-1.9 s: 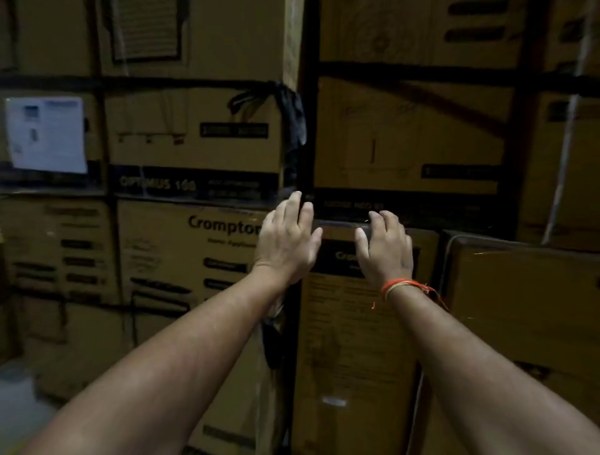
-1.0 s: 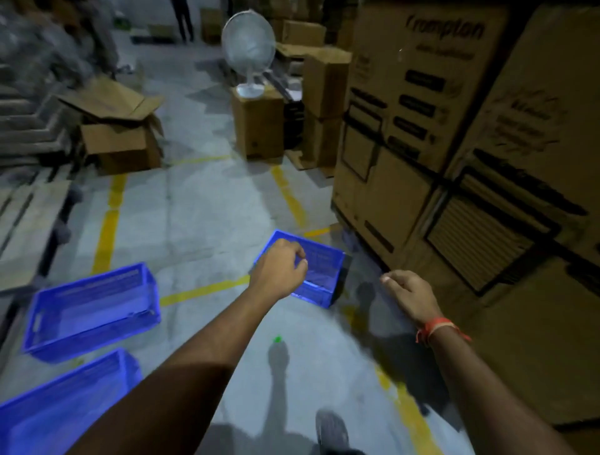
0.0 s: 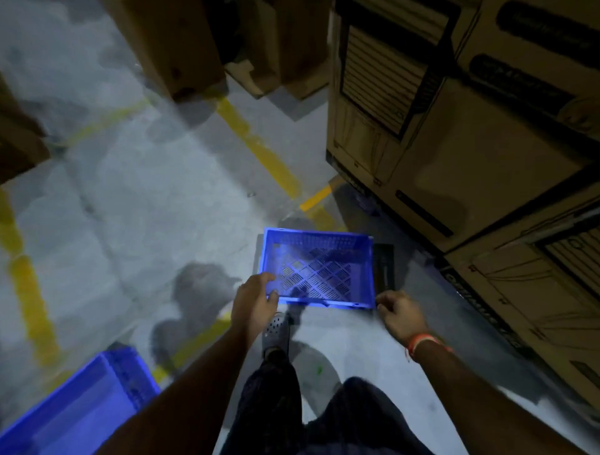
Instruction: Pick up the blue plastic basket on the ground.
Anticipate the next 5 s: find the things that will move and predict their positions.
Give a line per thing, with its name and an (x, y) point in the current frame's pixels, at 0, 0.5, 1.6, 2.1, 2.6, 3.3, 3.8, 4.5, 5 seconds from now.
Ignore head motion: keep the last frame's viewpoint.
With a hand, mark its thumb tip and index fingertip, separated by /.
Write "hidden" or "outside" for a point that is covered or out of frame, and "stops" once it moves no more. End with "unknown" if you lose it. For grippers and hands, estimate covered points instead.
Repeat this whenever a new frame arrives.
shallow blue plastic basket with lattice bottom: (317, 268) (317, 268) (331, 271) (358, 287) (411, 391) outside outside outside outside
left hand: (271, 294)/(272, 280) (276, 268)/(271, 262) (272, 266)/(279, 259) (283, 255)/(287, 247) (322, 321)/(329, 309) outside outside outside outside
right hand: (383, 312)/(377, 305) (354, 284)/(355, 278) (378, 280)/(377, 275) (431, 305)/(427, 297) outside/(520, 440) outside outside outside outside

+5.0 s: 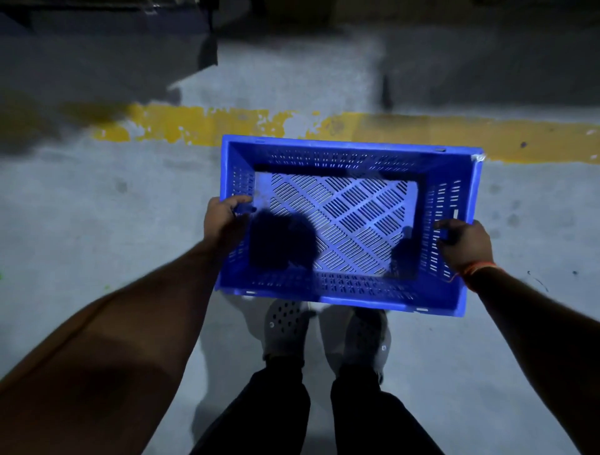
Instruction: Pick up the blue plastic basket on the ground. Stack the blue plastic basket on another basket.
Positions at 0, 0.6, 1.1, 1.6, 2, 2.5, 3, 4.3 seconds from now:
shallow blue plastic basket with lattice bottom: (347, 227) (325, 234) stops
left hand: (249, 216)/(251, 205) (171, 303)/(178, 278) unknown
right hand: (443, 246)/(438, 228) (480, 340)/(470, 304) unknown

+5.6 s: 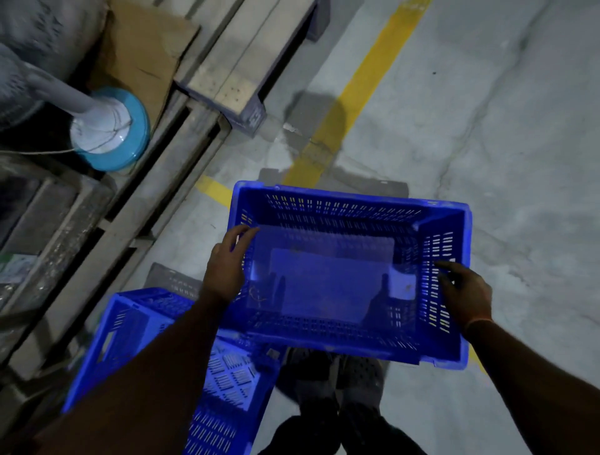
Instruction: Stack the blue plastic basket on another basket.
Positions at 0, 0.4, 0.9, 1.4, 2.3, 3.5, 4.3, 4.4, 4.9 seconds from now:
blue plastic basket with solid bottom: (345, 274) (411, 356) outside outside hidden outside outside outside outside
left hand: (233, 268)/(252, 230) (239, 345)/(191, 292) outside outside unknown
right hand: (442, 276)/(437, 264) outside outside unknown

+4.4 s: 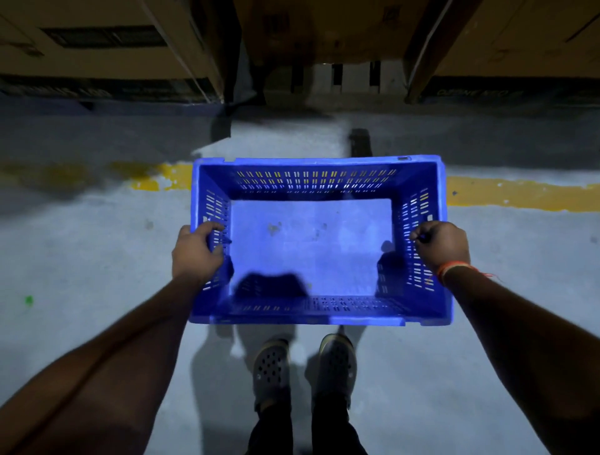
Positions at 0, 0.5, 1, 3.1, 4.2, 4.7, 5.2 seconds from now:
blue plastic basket with solid bottom: (320, 241) (319, 247) (320, 245) (316, 236) (337, 244) (335, 242) (331, 242)
left hand: (218, 249)/(220, 229) (210, 248)/(219, 232) (207, 249)/(220, 233) (213, 244)/(220, 232) (218, 252)/(230, 238) stops

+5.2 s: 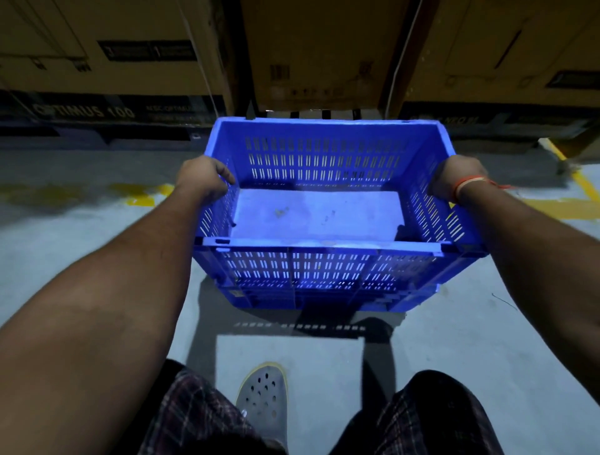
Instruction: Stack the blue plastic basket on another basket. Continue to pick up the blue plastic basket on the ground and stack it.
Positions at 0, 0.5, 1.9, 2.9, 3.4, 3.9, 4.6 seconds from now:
left hand: (218, 187)/(231, 182) (217, 190)/(229, 187) (134, 87)/(161, 67) unknown
right hand: (432, 189)/(442, 183) (430, 187)/(438, 184) (425, 154)/(392, 126) unknown

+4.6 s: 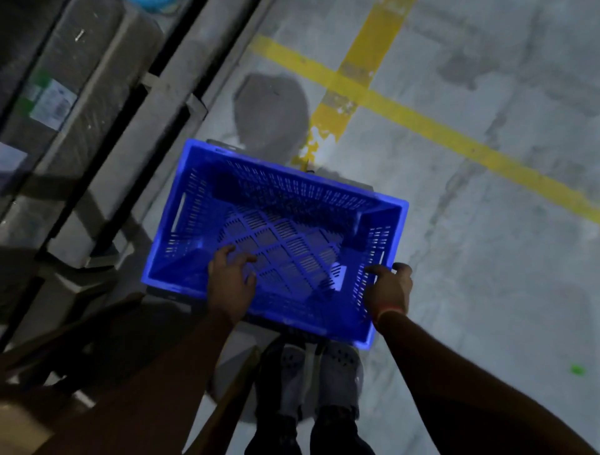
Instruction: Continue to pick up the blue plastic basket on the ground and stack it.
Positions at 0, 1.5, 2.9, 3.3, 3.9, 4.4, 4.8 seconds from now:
blue plastic basket with lattice bottom: (277, 244) (329, 280) outside outside outside outside outside
left hand: (251, 272)/(254, 259) (198, 251)/(213, 245) unknown
right hand: (373, 279)/(379, 266) (439, 304)/(432, 296) unknown

